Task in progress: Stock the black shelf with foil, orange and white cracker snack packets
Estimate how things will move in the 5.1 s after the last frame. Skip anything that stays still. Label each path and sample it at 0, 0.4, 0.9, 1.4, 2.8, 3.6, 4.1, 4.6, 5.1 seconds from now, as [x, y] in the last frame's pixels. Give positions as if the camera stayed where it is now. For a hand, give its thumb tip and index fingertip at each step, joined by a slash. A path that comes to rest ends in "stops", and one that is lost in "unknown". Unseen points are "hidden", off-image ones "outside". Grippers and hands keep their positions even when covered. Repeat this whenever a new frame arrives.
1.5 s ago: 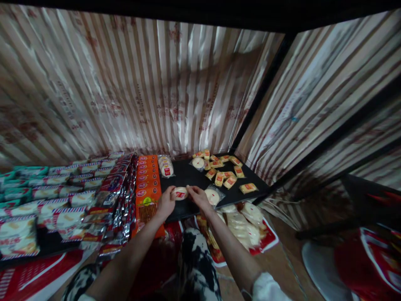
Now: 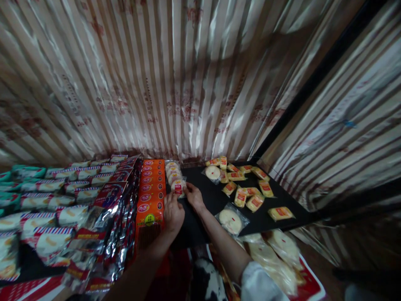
round white cracker packet: [179, 187] [177, 186] [176, 182] [172, 179] [175, 187] [175, 187] [175, 187] hidden hidden
round white cracker packet: [213, 172] [213, 172] [213, 172] [213, 172] [197, 194] [191, 213] [180, 200] [178, 195] [177, 194]
left hand: [177, 205]/[181, 194] [178, 202]/[181, 189] [183, 202]/[185, 188] [181, 199]/[183, 188] [191, 215]/[195, 200] [181, 211]/[184, 209] [175, 212]/[175, 198] [178, 212]/[181, 199] [177, 213]/[181, 201]
right hand: [184, 187]/[183, 183] [183, 187]/[183, 184] [185, 174]/[184, 171] [178, 175]/[179, 169] [200, 193]/[202, 189] [195, 212]/[195, 210] [184, 196]/[184, 196] [183, 192]/[183, 193] [201, 201]/[200, 197]

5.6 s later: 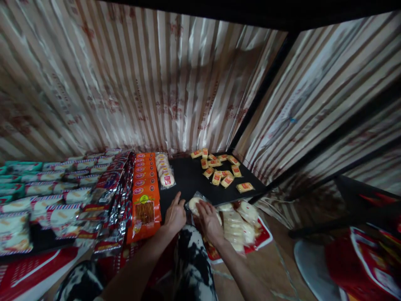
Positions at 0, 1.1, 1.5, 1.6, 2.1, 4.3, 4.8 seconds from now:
round white cracker packet: [197, 206] [175, 208] [178, 198] [177, 193] [169, 185] stops
left hand: [181, 209]/[185, 201] [170, 205]/[174, 201] [174, 194]/[178, 186] [173, 195]/[177, 186] [169, 199]/[171, 189] unknown
right hand: [198, 216]/[195, 204] [182, 206]/[184, 191] [181, 195]/[180, 192] [181, 192]/[181, 191] [174, 186]/[175, 185] unknown

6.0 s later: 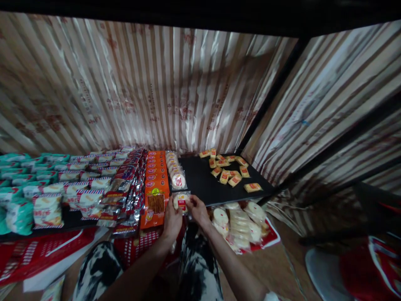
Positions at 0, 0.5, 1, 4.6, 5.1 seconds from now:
round white cracker packet: [181, 202] [180, 185] stops
left hand: [178, 207]/[175, 196] [181, 200]/[183, 188] [182, 200]/[181, 188] unknown
right hand: [186, 200]/[186, 199] [184, 185]/[184, 183] [184, 184]/[185, 180] unknown

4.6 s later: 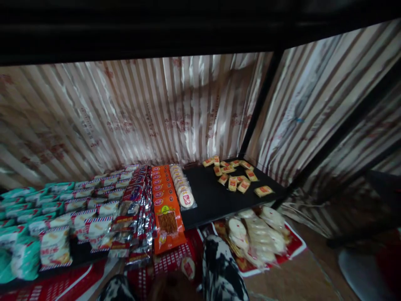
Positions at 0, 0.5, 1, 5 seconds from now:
round white cracker packet: hidden [184, 243] [191, 204] [188, 202]
round white cracker packet: [187, 268] [187, 268] hidden [191, 254]

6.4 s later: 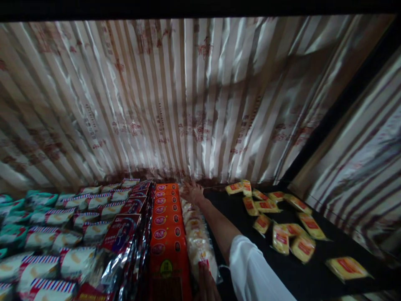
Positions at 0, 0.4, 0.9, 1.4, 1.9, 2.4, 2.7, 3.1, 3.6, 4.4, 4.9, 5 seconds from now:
right hand: [179, 194]/[183, 183] [181, 196]/[182, 189] [180, 196]/[181, 188] [183, 190]/[184, 185] [251, 241]/[241, 233] outside outside outside outside unknown

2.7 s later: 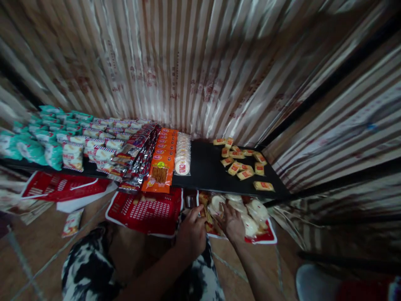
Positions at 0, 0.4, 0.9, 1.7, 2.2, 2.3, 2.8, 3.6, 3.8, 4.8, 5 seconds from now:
round white cracker packet: hidden hidden hidden [277, 248] [288, 224] [276, 214] [228, 209] [212, 169] [212, 153] [197, 141] [196, 140]
left hand: [201, 224]/[209, 220] [213, 255]/[222, 246] [223, 276]/[230, 267] [268, 288]/[274, 277] [259, 268]/[266, 263] [246, 258]/[253, 253] [226, 222]/[221, 213] [206, 167]/[209, 167] [205, 155]/[203, 149] [202, 143]/[200, 141] [201, 142]/[200, 140]
right hand: [218, 214]/[222, 204] [220, 213]/[220, 205] [225, 208]/[224, 205] [287, 238]/[276, 237] [297, 221]/[290, 218] [283, 211]/[277, 209] [239, 213]/[236, 207] [215, 166]/[214, 164] [213, 150]/[214, 151] [201, 140]/[200, 141] [200, 141]/[200, 140]

